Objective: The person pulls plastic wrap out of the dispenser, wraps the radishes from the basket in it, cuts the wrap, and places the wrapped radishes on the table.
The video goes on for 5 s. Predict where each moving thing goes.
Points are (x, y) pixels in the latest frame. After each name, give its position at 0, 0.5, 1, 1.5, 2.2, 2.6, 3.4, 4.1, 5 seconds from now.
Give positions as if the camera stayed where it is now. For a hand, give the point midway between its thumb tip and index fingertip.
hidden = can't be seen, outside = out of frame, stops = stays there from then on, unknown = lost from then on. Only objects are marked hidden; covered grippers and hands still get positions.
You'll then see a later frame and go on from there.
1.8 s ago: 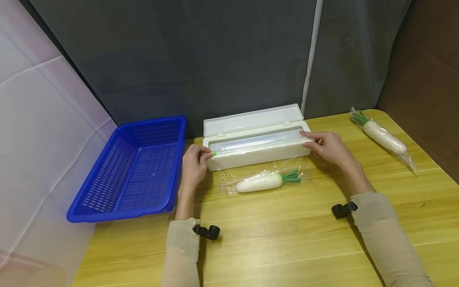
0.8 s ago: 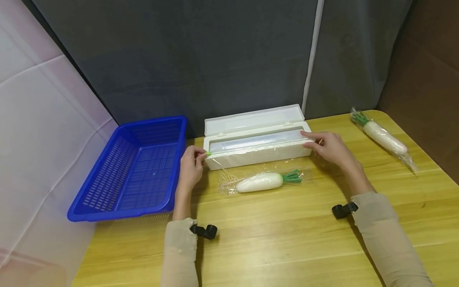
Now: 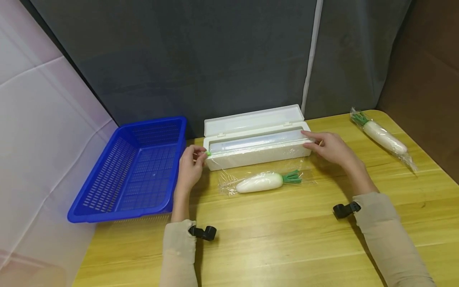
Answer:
left hand: (196, 152) (193, 153) (198, 149) (204, 152) (205, 153) (205, 154) (203, 154) (203, 160) (202, 171)
right hand: (291, 138) (294, 138) (297, 137) (292, 141) (295, 139) (296, 137) (296, 138) (298, 142) (301, 147)

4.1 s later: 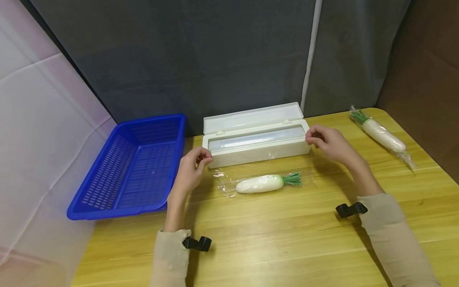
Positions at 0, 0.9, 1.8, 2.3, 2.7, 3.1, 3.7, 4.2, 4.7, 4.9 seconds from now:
sheet of clear plastic wrap: (263, 171) (263, 174) (264, 178) (265, 182) (266, 184) (267, 188) (266, 187) (265, 183) stops
left hand: (202, 158) (201, 169) (202, 182) (205, 193) (209, 201) (212, 208) (214, 206) (213, 198) (214, 191) (215, 191)
right hand: (297, 140) (300, 145) (305, 157) (307, 167) (307, 175) (306, 182) (302, 185) (300, 182) stops

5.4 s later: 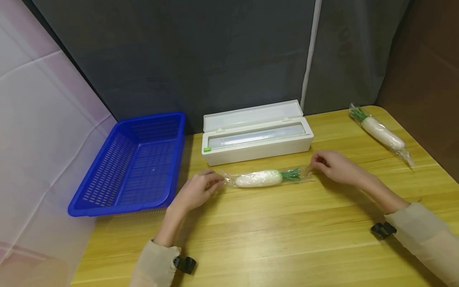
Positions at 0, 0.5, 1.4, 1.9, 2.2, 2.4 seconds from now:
white radish with green top: (266, 178) (266, 178) (267, 179) (268, 171) (269, 163) (271, 158)
sheet of clear plastic wrap: (266, 178) (266, 178) (267, 179) (268, 171) (269, 163) (271, 158)
left hand: (214, 182) (222, 175) (229, 182) (227, 179) (227, 174) (227, 170)
right hand: (300, 165) (287, 164) (281, 176) (285, 168) (289, 156) (291, 149)

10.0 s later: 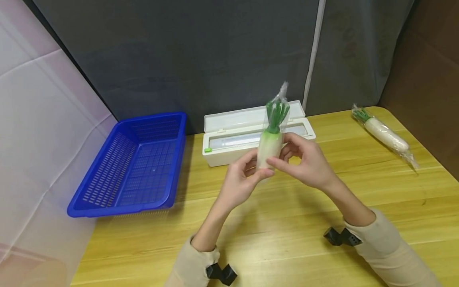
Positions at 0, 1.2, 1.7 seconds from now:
white radish with green top: (271, 142) (303, 122) (321, 116)
sheet of clear plastic wrap: (272, 139) (306, 119) (322, 113)
left hand: (261, 160) (243, 153) (224, 151)
right hand: (261, 154) (293, 128) (309, 121)

